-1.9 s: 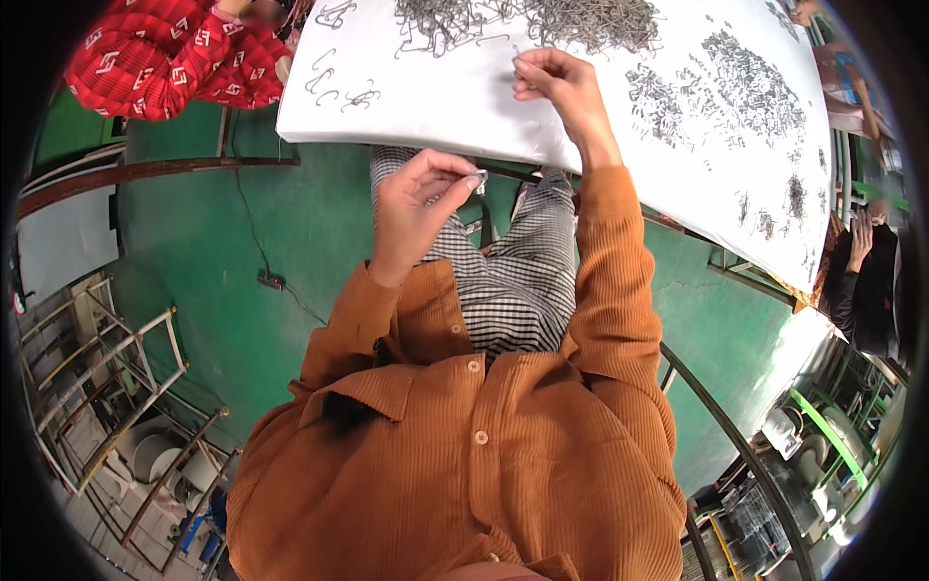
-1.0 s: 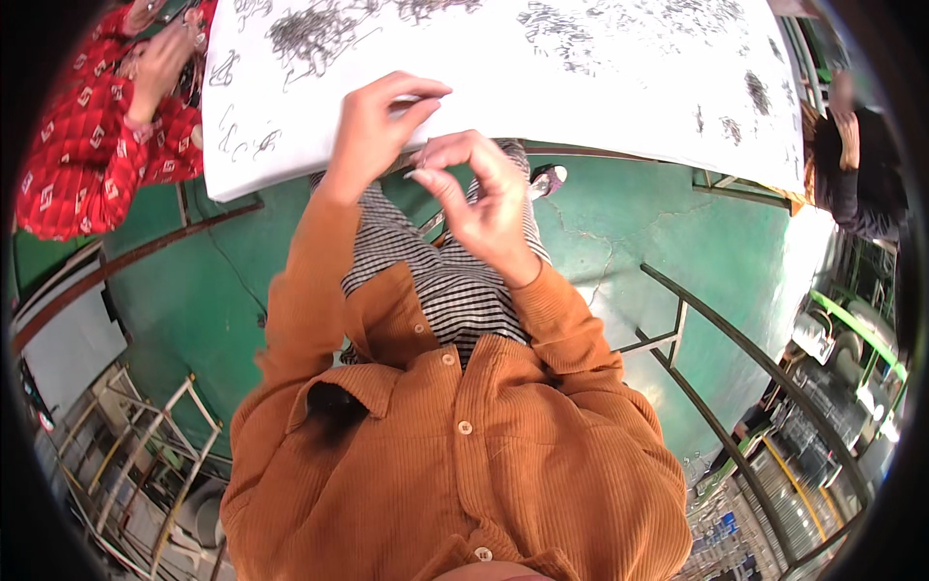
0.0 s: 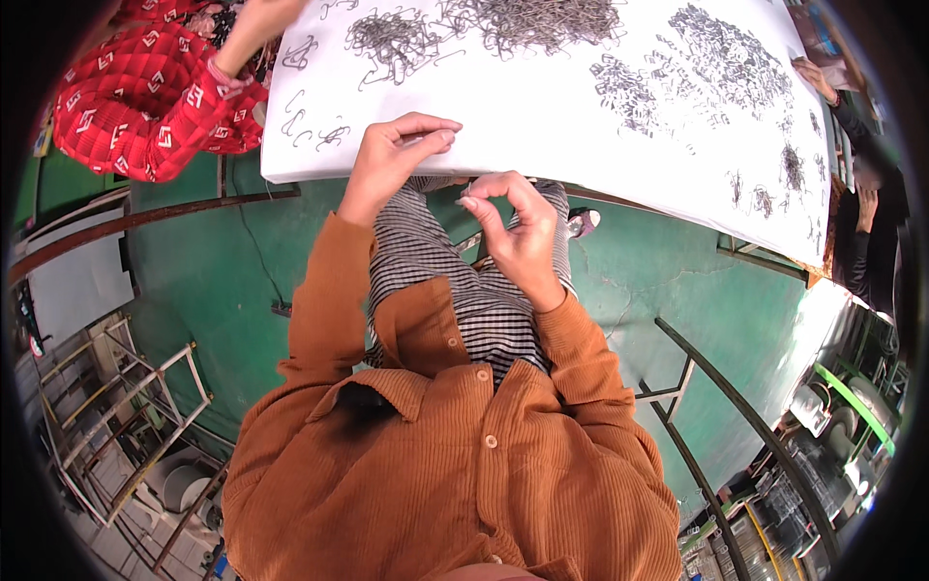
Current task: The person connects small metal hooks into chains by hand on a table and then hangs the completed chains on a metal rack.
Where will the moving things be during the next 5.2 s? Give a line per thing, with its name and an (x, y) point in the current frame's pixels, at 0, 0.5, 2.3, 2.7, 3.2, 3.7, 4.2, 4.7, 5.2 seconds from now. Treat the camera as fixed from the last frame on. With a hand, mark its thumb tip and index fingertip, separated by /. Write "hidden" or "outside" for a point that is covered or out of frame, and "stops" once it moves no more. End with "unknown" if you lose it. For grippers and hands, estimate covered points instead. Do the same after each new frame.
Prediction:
long chain of metal hooks and buckles: (464, 196) (438, 185) (471, 237) (478, 239) (456, 242) (450, 209) (440, 195) (449, 193) (458, 197)
small silver buckle: (451, 141) (435, 173) hidden hidden hidden hidden hidden hidden hidden
small silver buckle: hidden hidden hidden (589, 112) (452, 107) (443, 174) hidden hidden hidden
left hand: (442, 140)/(452, 125) (423, 178)/(427, 163) (606, 141)/(612, 134) (578, 115)/(586, 108) (444, 104)/(444, 89) (434, 177)/(439, 161) (426, 205)/(430, 191) (437, 206)/(442, 196) (446, 204)/(451, 193)
right hand: (468, 199)/(477, 196) (444, 187)/(451, 183) (479, 236)/(488, 235) (482, 236)/(489, 235) (461, 234)/(466, 232) (455, 214)/(460, 212) (466, 147)/(460, 132) (492, 56)/(492, 51) (469, 47)/(474, 42)

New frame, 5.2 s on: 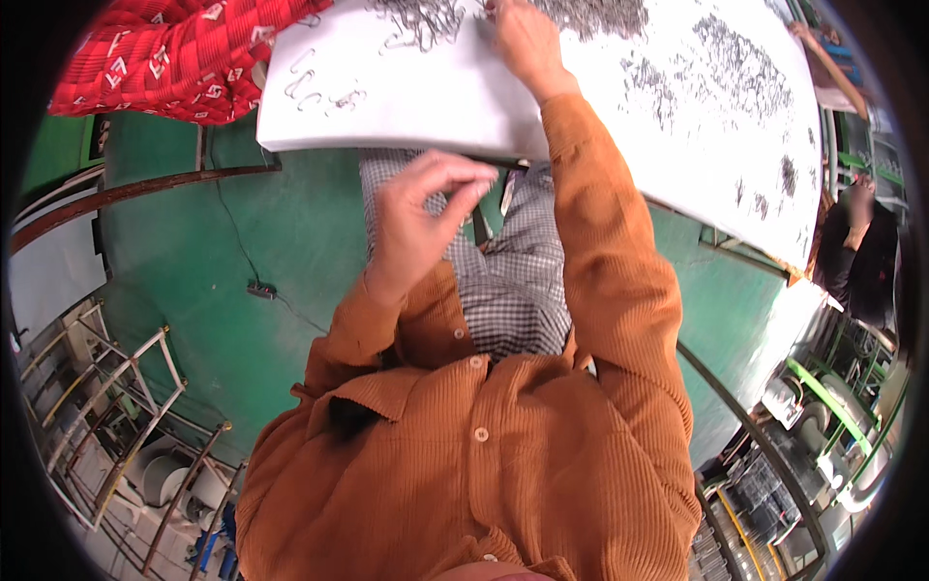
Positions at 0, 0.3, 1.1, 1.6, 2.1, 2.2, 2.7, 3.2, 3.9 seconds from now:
long chain of metal hooks and buckles: (492, 177) (482, 173) (494, 186) (514, 209) (488, 197) (482, 191) (463, 154) (479, 161) (480, 167)
left hand: (478, 184)/(485, 173) (472, 178)/(472, 157) (486, 156)/(501, 134) (582, 95)/(584, 95) (437, 107)/(448, 97) (444, 122)/(452, 109) (446, 155)/(455, 137) (456, 172)/(466, 157) (459, 182)/(469, 167)
right hand: (494, 24)/(499, 20) (499, 73)/(501, 72) (497, 192)/(508, 187) (517, 210)/(530, 208) (494, 195)/(502, 190) (486, 187)/(494, 182) (471, 159)/(479, 155) (485, 27)/(479, 9) (486, 33)/(472, 16)

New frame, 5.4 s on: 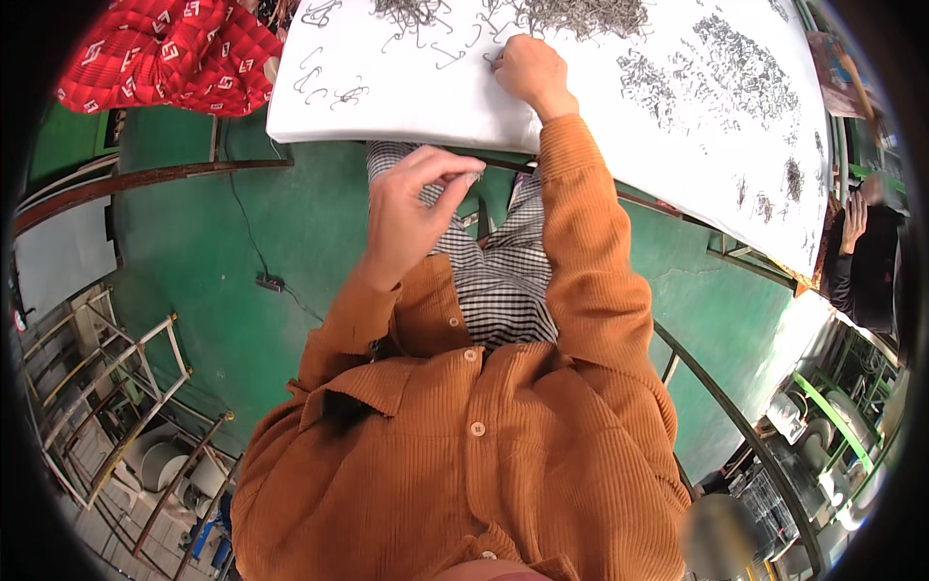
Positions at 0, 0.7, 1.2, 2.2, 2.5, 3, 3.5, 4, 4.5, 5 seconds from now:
long chain of metal hooks and buckles: (480, 173) (474, 163) (486, 167) (503, 178) (486, 165) (475, 176) (475, 173) (483, 165) (526, 184) (730, 378)
metal wire hook: (492, 61) (490, 147) hidden hidden hidden hidden hidden hidden hidden hidden
metal wire hook: hidden hidden hidden hidden (449, 60) (449, 60) (448, 56) (511, 140) (544, 171) hidden
left hand: (464, 177)/(475, 162) (467, 167)/(466, 140) (472, 169)/(478, 137) (491, 155)/(496, 132) (473, 166)/(476, 148) (460, 165)/(464, 149) (457, 167)/(456, 147) (467, 162)/(467, 137) (505, 166)/(515, 130) (610, 146)/(632, 143)
right hand: (495, 64)/(507, 61) (492, 156)/(491, 156) (497, 168)/(502, 166) (511, 184)/(517, 180) (498, 170)/(502, 169) (504, 111)/(498, 107) (470, 56)/(467, 57) (511, 137)/(503, 134) (553, 158)/(559, 153) (842, 504)/(853, 492)

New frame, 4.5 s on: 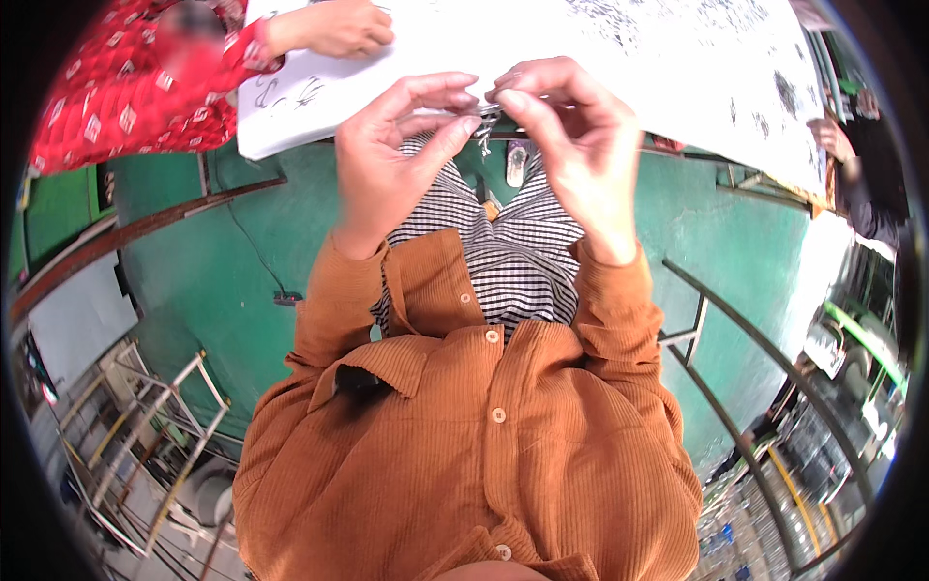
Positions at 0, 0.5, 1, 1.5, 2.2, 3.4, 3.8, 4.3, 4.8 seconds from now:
long chain of metal hooks and buckles: (486, 128) (759, 294) (798, 541) (718, 556) (691, 567) hidden hidden hidden hidden
left hand: (463, 117)/(464, 79) (566, 69)/(588, 61) (673, 144)/(688, 146) (639, 107)/(694, 125) (633, 101)/(693, 107) (539, 173)/(580, 144) (385, 166)/(385, 132) (387, 120)/(386, 90) (413, 49)/(416, 40)

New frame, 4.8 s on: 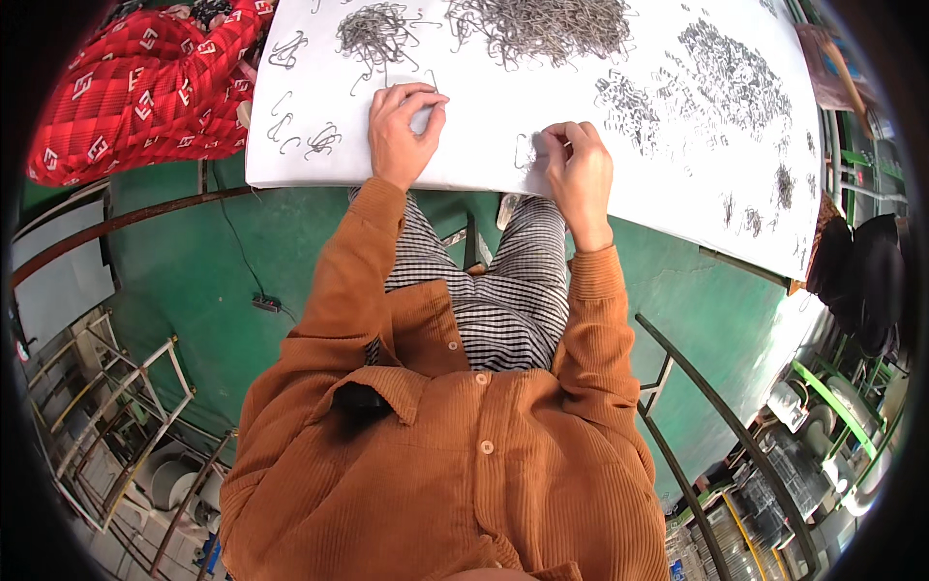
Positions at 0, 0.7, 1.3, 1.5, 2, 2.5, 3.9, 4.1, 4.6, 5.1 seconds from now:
short chain of metal hooks and buckles: hidden hidden hidden hidden (553, 166) (625, 214) (526, 153) (521, 137) (389, 130) (477, 122)
metal wire hook: hidden hidden hidden hidden hidden hidden hidden hidden (442, 79) (521, 128)
small silver buckle: hidden hidden (525, 118) (528, 122) (548, 167) hidden hidden hidden hidden hidden
small silver buckle: hidden hidden hidden hidden hidden (609, 122) (514, 117) (521, 128) hidden hidden
left hand: (439, 107)/(445, 98) (592, 109)/(601, 99) (515, 125)/(521, 100) (526, 128)/(524, 112) (538, 173)/(546, 159) (606, 131)/(612, 120) (510, 119)/(511, 107) (510, 128)/(514, 115) (380, 136)/(380, 120) (470, 126)/(466, 102)
right hand: (542, 140)/(543, 136) (626, 243)/(625, 239) (562, 221)/(565, 219) (563, 199)/(566, 197) (564, 160)/(567, 159) (626, 215)/(630, 220) (537, 152)/(541, 152) (527, 146)/(532, 145) (450, 84)/(460, 79) (516, 135)/(519, 130)

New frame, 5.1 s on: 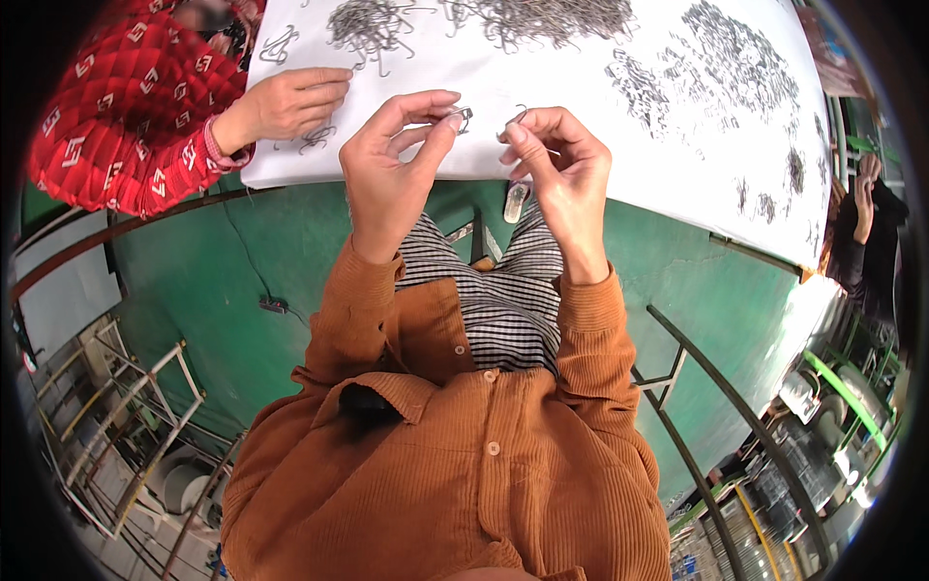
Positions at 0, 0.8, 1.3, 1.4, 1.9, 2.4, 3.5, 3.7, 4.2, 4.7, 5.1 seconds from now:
short chain of metal hooks and buckles: (463, 119) (586, 204) (592, 252) (589, 251) (562, 244) (537, 228) (484, 200) (474, 202) (478, 213) (482, 218) (487, 212)
metal wire hook: hidden hidden hidden hidden hidden hidden hidden hidden (474, 61) (465, 82) (527, 175)
left hand: (456, 124)/(450, 98) (567, 25)/(594, 17) (606, 54)/(618, 44) (641, 102)/(652, 88) (513, 119)/(532, 108) (517, 131)/(522, 115) (457, 207)/(471, 194) (451, 212)/(465, 199) (456, 222)/(471, 213) (459, 222)/(474, 213) (471, 220)/(481, 201)
right hand: (507, 130)/(510, 124) (596, 208)/(605, 210) (599, 249)/(607, 251) (598, 248)/(606, 250) (573, 246)/(583, 246) (549, 224)/(555, 226) (495, 49)/(512, 52) (503, 60)/(513, 60) (511, 37)/(498, 23) (476, 84)/(485, 80) (523, 176)/(519, 171)

